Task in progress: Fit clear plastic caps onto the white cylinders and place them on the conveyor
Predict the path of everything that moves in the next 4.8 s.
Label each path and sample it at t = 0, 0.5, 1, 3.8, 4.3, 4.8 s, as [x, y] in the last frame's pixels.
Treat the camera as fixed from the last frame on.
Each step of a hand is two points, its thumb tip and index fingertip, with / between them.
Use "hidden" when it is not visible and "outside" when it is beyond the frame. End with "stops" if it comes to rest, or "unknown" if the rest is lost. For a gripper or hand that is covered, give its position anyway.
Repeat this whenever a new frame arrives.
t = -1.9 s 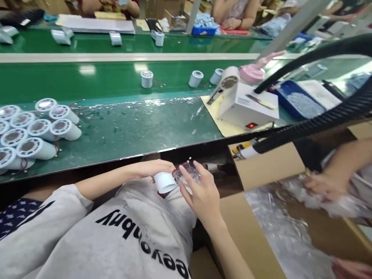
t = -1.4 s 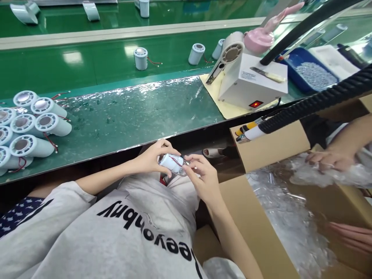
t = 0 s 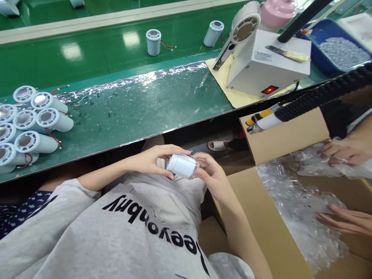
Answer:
white cylinder with wires: [181, 165] [183, 167] [182, 161] [140, 45] stops
clear plastic cap: [192, 167] [193, 169] [191, 163] [140, 48] stops
white cylinder with wires: [55, 120] [55, 120] [55, 120] [133, 134] [167, 158] [171, 153]
left hand: [176, 180]/[192, 156] [175, 181]/[193, 158] [178, 172]/[188, 149] [136, 124]/[137, 128] [175, 147]/[174, 153] [179, 157]/[181, 150]
right hand: [192, 167]/[191, 158] [198, 156]/[188, 164] [192, 167]/[194, 160] unknown

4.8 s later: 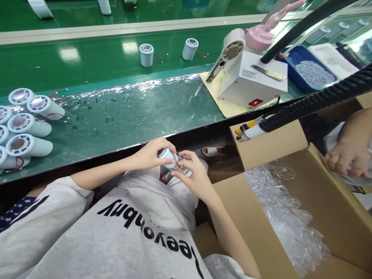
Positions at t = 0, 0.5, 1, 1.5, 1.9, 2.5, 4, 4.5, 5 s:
white cylinder with wires: [167, 158] [173, 163] [172, 167] [173, 170] [174, 171] [176, 173] hidden [121, 58] [121, 58]
clear plastic cap: [183, 165] [184, 167] [184, 170] [185, 172] [185, 174] [186, 175] hidden [122, 61] [122, 61]
white cylinder with wires: hidden hidden hidden hidden hidden [59, 121] hidden [30, 122] [104, 129]
left hand: [175, 163]/[176, 156] [173, 176]/[184, 154] [170, 182]/[185, 156] [168, 185]/[186, 160] [169, 186]/[186, 162] [170, 184]/[185, 164] unknown
right hand: [173, 168]/[175, 170] [182, 169]/[182, 167] [177, 180]/[182, 164] [181, 180]/[185, 163] [187, 168]/[183, 164] [190, 159]/[174, 176] [264, 173]/[263, 181] unknown

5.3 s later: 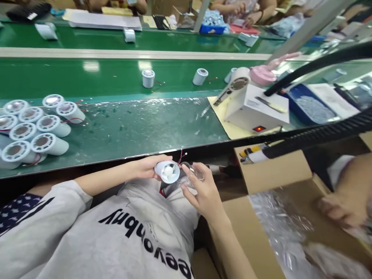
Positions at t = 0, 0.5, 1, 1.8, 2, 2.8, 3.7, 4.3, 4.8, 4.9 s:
white cylinder with wires: [167, 171] [173, 172] [179, 177] [177, 182] [178, 183] [180, 182] [214, 192] [192, 188] [178, 182] [178, 187]
clear plastic cap: [193, 176] [188, 180] [190, 182] [189, 187] [190, 187] [191, 188] outside hidden hidden hidden
clear plastic cap: hidden hidden hidden hidden hidden hidden hidden hidden [218, 206] [199, 187]
left hand: [176, 157]/[176, 167] [178, 183]/[180, 166] [176, 191]/[186, 167] [173, 199]/[190, 174] [173, 198]/[190, 174] [173, 197]/[191, 172] [205, 175]/[203, 179] [181, 176]/[183, 177] [188, 172]/[183, 182] [189, 179]/[182, 185]
right hand: [181, 183]/[177, 166] [180, 181]/[181, 185] [183, 189]/[185, 182] [181, 198]/[187, 180] [183, 197]/[188, 179] [197, 177]/[185, 181] outside [274, 228]/[274, 226] [215, 208]/[213, 191] [199, 196]/[192, 180]

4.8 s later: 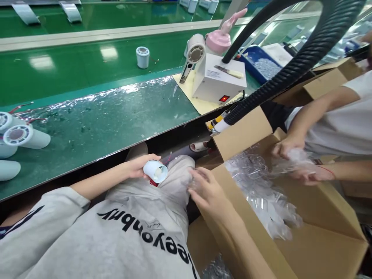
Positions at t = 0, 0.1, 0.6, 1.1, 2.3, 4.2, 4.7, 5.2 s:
white cylinder with wires: [155, 171] [156, 176] [154, 170] [158, 171] [159, 178] hidden [97, 67] [97, 67]
clear plastic cap: [196, 182] [178, 170] [166, 172] [171, 175] [169, 180] hidden [98, 70] [98, 70]
white cylinder with wires: [27, 137] [27, 137] [27, 137] [27, 137] [27, 137] hidden [9, 142] [102, 156]
left hand: [165, 159]/[162, 169] [166, 165]/[162, 172] [156, 185]/[163, 163] [156, 187]/[167, 161] [151, 194]/[167, 168] unknown
right hand: [195, 184]/[190, 170] [179, 178]/[170, 165] [165, 169]/[166, 177] [161, 186]/[164, 172] [169, 167]/[167, 173] [227, 162]/[229, 163] unknown

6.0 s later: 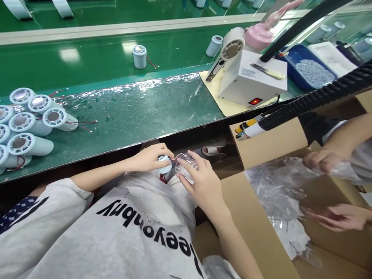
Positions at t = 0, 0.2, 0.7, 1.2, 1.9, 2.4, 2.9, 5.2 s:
white cylinder with wires: [164, 164] [165, 168] [173, 167] [178, 168] [179, 169] [224, 145] [215, 148] hidden
clear plastic cap: [185, 168] [182, 164] [186, 169] [191, 172] [191, 173] [227, 156] [222, 158] hidden
left hand: [169, 162]/[173, 160] [171, 166]/[175, 166] [171, 181]/[181, 160] [174, 181]/[187, 157] [171, 183]/[188, 158] [232, 143]/[228, 135] [212, 151]/[212, 136] outside
right hand: [180, 171]/[175, 159] [181, 171]/[174, 161] [186, 163]/[188, 177] [181, 180]/[184, 166] [184, 182]/[188, 165] [227, 155]/[226, 150] [214, 160]/[220, 150] unknown

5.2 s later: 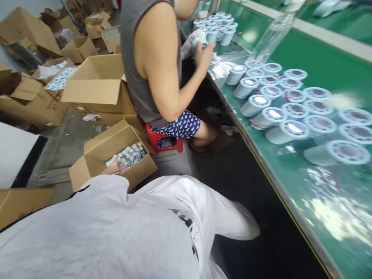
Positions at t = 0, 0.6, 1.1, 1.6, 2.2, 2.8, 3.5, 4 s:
white cylinder with wires: [336, 153] [346, 145] [310, 242] outside outside outside outside outside
left hand: [135, 158]/[136, 159] [334, 165]/[371, 167] outside/[348, 265] outside outside unknown

